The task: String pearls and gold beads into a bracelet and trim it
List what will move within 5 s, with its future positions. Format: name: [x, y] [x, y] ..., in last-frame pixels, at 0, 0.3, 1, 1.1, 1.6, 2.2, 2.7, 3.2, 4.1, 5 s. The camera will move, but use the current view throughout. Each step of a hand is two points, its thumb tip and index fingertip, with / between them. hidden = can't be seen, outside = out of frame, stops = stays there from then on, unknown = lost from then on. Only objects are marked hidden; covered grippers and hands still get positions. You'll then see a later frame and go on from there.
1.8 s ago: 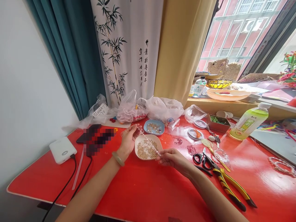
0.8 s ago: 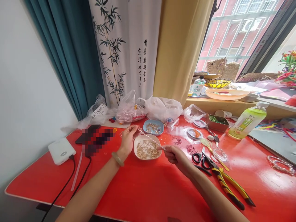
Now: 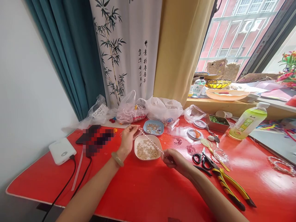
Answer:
pearl and gold bead strand: [152, 142] [152, 141] [151, 139] [150, 139] [151, 140] [152, 141] [153, 143] [155, 144] [156, 143] [160, 146]
left hand: [139, 127]/[138, 127] [138, 127]/[138, 127] [139, 127]/[138, 128] [139, 127]/[138, 129] [141, 128]/[141, 129] [142, 129]/[142, 131] [143, 130]/[143, 132] [144, 130]/[144, 133] [147, 132]/[146, 134] [150, 134]/[148, 137]
right hand: [166, 156]/[168, 161] [167, 154]/[166, 156] [165, 150]/[162, 156] [164, 149]/[162, 155] [164, 149]/[163, 155] [164, 149]/[161, 155] [162, 154]/[160, 159] [163, 152]/[162, 158] [165, 151]/[163, 156] [165, 150]/[165, 156]

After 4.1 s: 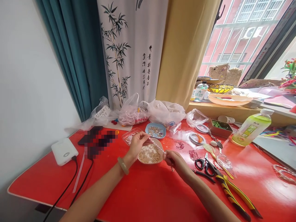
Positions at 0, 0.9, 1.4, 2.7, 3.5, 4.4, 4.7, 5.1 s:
pearl and gold bead strand: [159, 147] [162, 150] [164, 152] [169, 159] [176, 172] [181, 182] stops
left hand: [150, 135]/[149, 138] [153, 138]/[151, 140] [154, 139]/[152, 141] [157, 142]/[156, 146] [159, 144]/[157, 148] [162, 146]/[160, 149] [162, 147]/[160, 150] [162, 147]/[162, 150]

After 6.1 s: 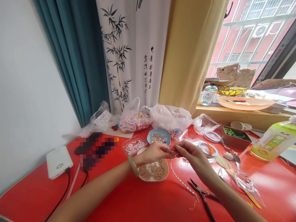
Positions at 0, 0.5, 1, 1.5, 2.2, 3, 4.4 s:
pearl and gold bead strand: [179, 180] [184, 175] [183, 174] [184, 170] [184, 170] [185, 172] [186, 173]
left hand: [175, 156]/[176, 155] [148, 146]/[150, 148] [144, 136]/[148, 137] [154, 146]/[156, 148] [163, 128]/[168, 127] [160, 145]/[164, 141] [164, 138]/[164, 138]
right hand: [176, 146]/[175, 151] [180, 154]/[179, 158] [172, 156]/[172, 161] [173, 157]/[174, 163] [173, 157]/[175, 163] [174, 159]/[175, 164] [174, 160]/[175, 164]

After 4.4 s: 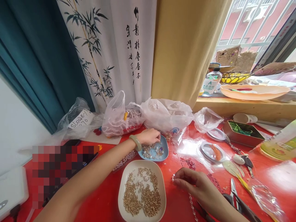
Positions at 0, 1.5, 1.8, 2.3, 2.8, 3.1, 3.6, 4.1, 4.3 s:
pearl and gold bead strand: [191, 200] outside outside outside outside outside outside outside outside
left hand: [159, 141]/[159, 142] [162, 204]/[162, 199] [167, 209]/[166, 208] [167, 209]/[167, 209] [167, 211]/[167, 208] [168, 212]/[168, 210] [167, 205]/[169, 200] [136, 143]/[136, 144] [132, 143]/[133, 143]
right hand: [174, 179]/[175, 184] outside outside outside outside outside [172, 221]/[171, 221] [182, 214]/[179, 212] [183, 211]/[179, 208]

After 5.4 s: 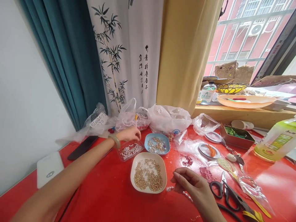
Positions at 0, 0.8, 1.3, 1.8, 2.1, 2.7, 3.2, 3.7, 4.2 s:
pearl and gold bead strand: [185, 194] [180, 193] [183, 194] [168, 194] [168, 197] [169, 201] [168, 200] stops
left hand: [138, 140]/[140, 142] [127, 152]/[129, 152] [127, 147]/[127, 149] [134, 146]/[133, 147] [137, 144]/[135, 146] [164, 158]/[160, 159] [166, 160]/[162, 161] stops
right hand: [174, 173]/[174, 177] [170, 174]/[171, 178] [171, 174]/[171, 179] [169, 179]/[170, 187] [169, 179]/[169, 187] [168, 184]/[170, 192] [168, 182]/[170, 191] [168, 182]/[170, 189] [170, 180]/[171, 188]

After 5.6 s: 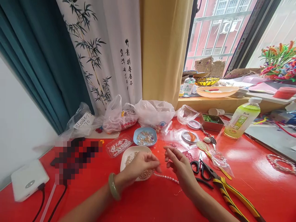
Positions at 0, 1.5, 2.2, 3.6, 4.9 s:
pearl and gold bead strand: [166, 177] [144, 183] stops
left hand: [160, 162]/[160, 166] [153, 161]/[153, 166] [154, 161]/[154, 167] [154, 162]/[155, 166] [152, 157]/[155, 159]
right hand: [167, 150]/[163, 150] [167, 163]/[160, 163] [167, 162]/[161, 163] [167, 166]/[161, 164] [165, 163]/[159, 162]

